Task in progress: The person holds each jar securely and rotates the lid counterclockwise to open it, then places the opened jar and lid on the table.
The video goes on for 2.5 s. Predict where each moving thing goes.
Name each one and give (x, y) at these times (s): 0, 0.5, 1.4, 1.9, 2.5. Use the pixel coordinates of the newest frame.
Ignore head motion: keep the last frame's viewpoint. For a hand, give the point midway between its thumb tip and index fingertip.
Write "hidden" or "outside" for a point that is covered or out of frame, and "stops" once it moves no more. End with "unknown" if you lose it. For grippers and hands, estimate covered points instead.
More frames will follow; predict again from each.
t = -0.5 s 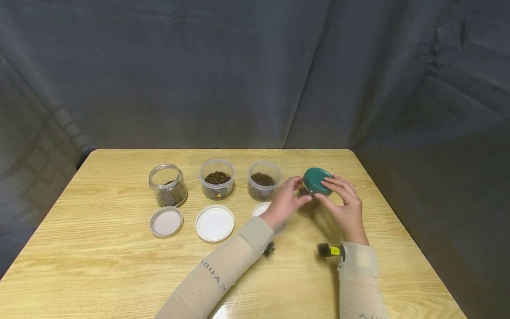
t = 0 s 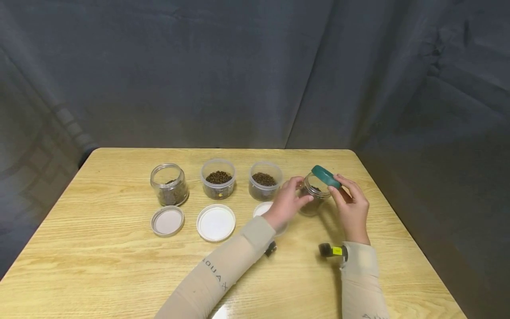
teal jar lid: (326, 177) (344, 188) (324, 217) (318, 221) (316, 224)
clear glass jar with dark contents: (313, 194) (316, 191) (316, 183) stops
right hand: (338, 183) (360, 184) (337, 208) (329, 214) (329, 217)

